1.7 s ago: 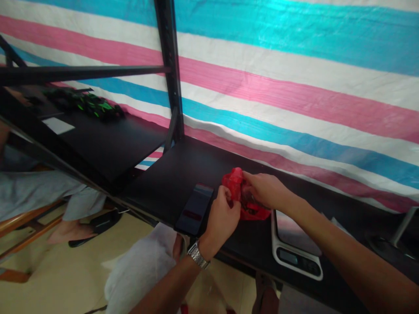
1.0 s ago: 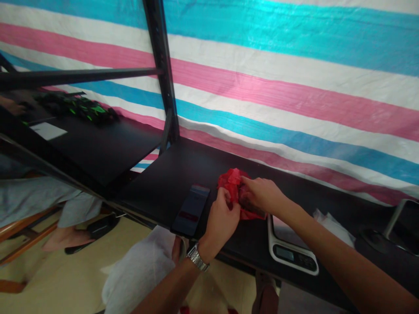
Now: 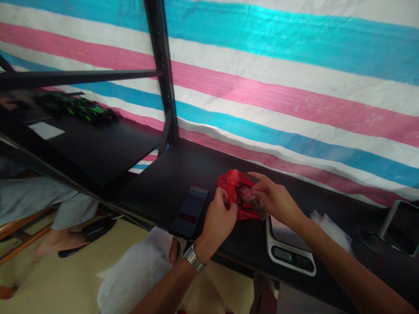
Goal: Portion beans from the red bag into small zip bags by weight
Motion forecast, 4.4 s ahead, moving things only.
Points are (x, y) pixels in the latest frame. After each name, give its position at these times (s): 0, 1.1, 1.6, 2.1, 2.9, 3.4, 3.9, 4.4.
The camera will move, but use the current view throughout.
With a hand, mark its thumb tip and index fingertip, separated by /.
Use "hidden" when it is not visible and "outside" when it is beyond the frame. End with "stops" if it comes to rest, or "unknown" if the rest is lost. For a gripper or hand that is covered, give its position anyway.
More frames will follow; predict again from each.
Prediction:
small clear zip bag with beans: (253, 201) (291, 227) (291, 227) (288, 227) (249, 233) (247, 228) (245, 214) (243, 213)
small clear plastic measuring cup: hidden hidden hidden hidden (244, 192) (245, 191) (259, 194) (252, 197)
left hand: (230, 202)/(230, 198) (239, 200)/(235, 200) (241, 215)/(247, 207) (264, 229)/(266, 219) (248, 233)/(252, 229) (251, 227)/(254, 227) (262, 215)/(259, 212) (260, 212)/(255, 211)
right hand: (253, 190)/(246, 174) (318, 216)/(311, 213) (308, 214)/(300, 212) (302, 216)/(299, 220) (244, 191)/(244, 191) (248, 190)/(246, 190) (264, 194)/(260, 189) (259, 202)/(255, 188)

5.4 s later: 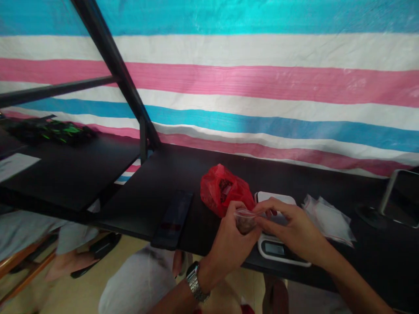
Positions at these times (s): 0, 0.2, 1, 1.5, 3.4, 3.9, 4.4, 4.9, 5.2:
small clear zip bag with beans: (245, 222) (279, 209) (281, 212) (281, 212) hidden (236, 218) (237, 217) (237, 219) (237, 221)
small clear plastic measuring cup: (226, 188) hidden hidden hidden (231, 188) (244, 197) (240, 204) (238, 203) (227, 190)
left hand: (261, 225)/(251, 211) (261, 226)/(249, 202) (247, 225)/(258, 226) (247, 226)/(258, 227) unknown
right hand: (254, 215)/(252, 213) (286, 200)/(286, 200) (310, 195)/(306, 195) (298, 196)/(292, 197) (230, 183)/(231, 183) (247, 192)/(246, 191) (245, 210)/(242, 202) (246, 205)/(244, 199) (235, 189)/(233, 188)

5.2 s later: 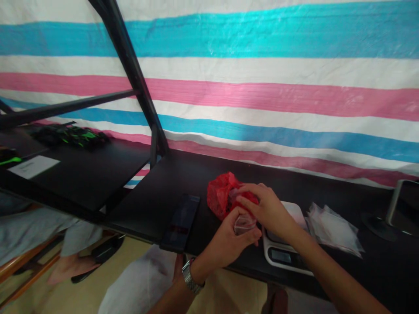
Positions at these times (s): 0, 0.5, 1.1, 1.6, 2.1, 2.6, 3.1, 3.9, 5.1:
small clear zip bag with beans: (244, 225) (272, 225) (290, 220) (290, 220) (291, 219) (256, 210) (240, 210) (240, 213) (245, 210)
left hand: (265, 228)/(251, 225) (270, 233)/(263, 221) (259, 234)/(267, 229) (256, 237)/(266, 242) (258, 236)/(268, 243) (254, 206)/(261, 211) (237, 200)/(252, 210) (235, 198)/(249, 212) (240, 200)/(247, 204)
right hand: (242, 194)/(240, 193) (280, 213)/(282, 214) (321, 201)/(316, 200) (305, 202)/(298, 201) (300, 206)/(296, 208) (253, 191)/(251, 185) (236, 191)/(234, 195) (237, 195)/(233, 199) (245, 194)/(240, 192)

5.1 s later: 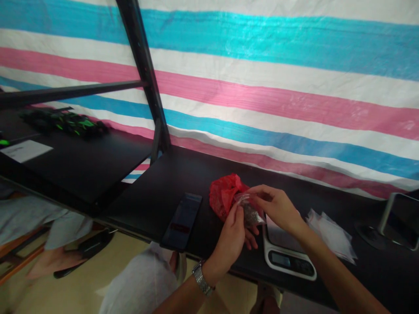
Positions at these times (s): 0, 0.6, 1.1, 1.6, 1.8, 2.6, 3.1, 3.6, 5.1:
small clear zip bag with beans: (250, 213) (288, 226) (290, 225) (290, 225) (290, 225) (258, 237) (236, 227) (225, 225) (230, 218)
left hand: (244, 202)/(248, 207) (250, 212)/(255, 211) (255, 216)/(260, 223) (262, 232)/(268, 239) (263, 235)/(269, 242) (285, 243)/(278, 238) (251, 225)/(247, 224) (234, 220)/(232, 228) (242, 214)/(236, 217)
right hand: (249, 196)/(244, 194) (298, 217)/(294, 214) (330, 221)/(320, 217) (312, 221)/(303, 217) (307, 219)/(300, 217) (270, 222)/(264, 223) (249, 197)/(254, 200) (245, 205)/(238, 205) (239, 204)/(238, 208)

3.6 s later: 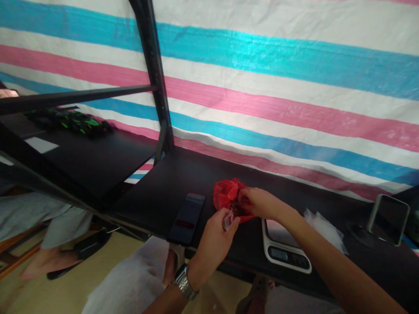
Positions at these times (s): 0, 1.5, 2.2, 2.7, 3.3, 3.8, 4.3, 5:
small clear zip bag with beans: (228, 221) (232, 215) (231, 211) (235, 213) (282, 214) (284, 220) stops
left hand: (237, 216)/(234, 224) (244, 211)/(238, 214) (243, 208)/(239, 209) (244, 212)/(240, 207) (244, 229)/(252, 218) (241, 234)/(253, 232) (239, 236)/(251, 236) (252, 242)/(266, 246)
right hand: (246, 203)/(239, 203) (242, 201)/(241, 205) (238, 204)/(240, 196) (240, 209)/(233, 204) (292, 213)/(290, 216) (317, 213)/(311, 211) (311, 215)/(304, 215) (301, 213)/(295, 207)

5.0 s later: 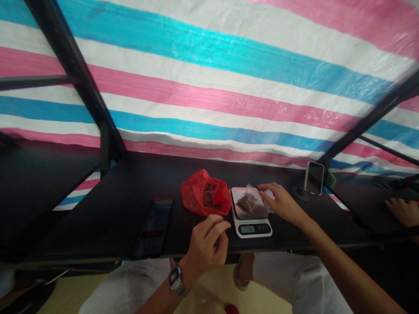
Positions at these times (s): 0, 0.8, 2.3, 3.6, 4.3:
small clear zip bag with beans: (249, 201) (248, 200) (194, 194) (197, 194) (248, 202)
left hand: (220, 229)/(231, 228) (223, 228)/(234, 228) (199, 189)/(198, 199) (199, 188)/(198, 196) (199, 194)/(198, 193)
right hand: (259, 191)/(256, 187) (255, 190)/(254, 193) (211, 188)/(210, 187) (211, 189)/(210, 191) (258, 192)/(259, 197)

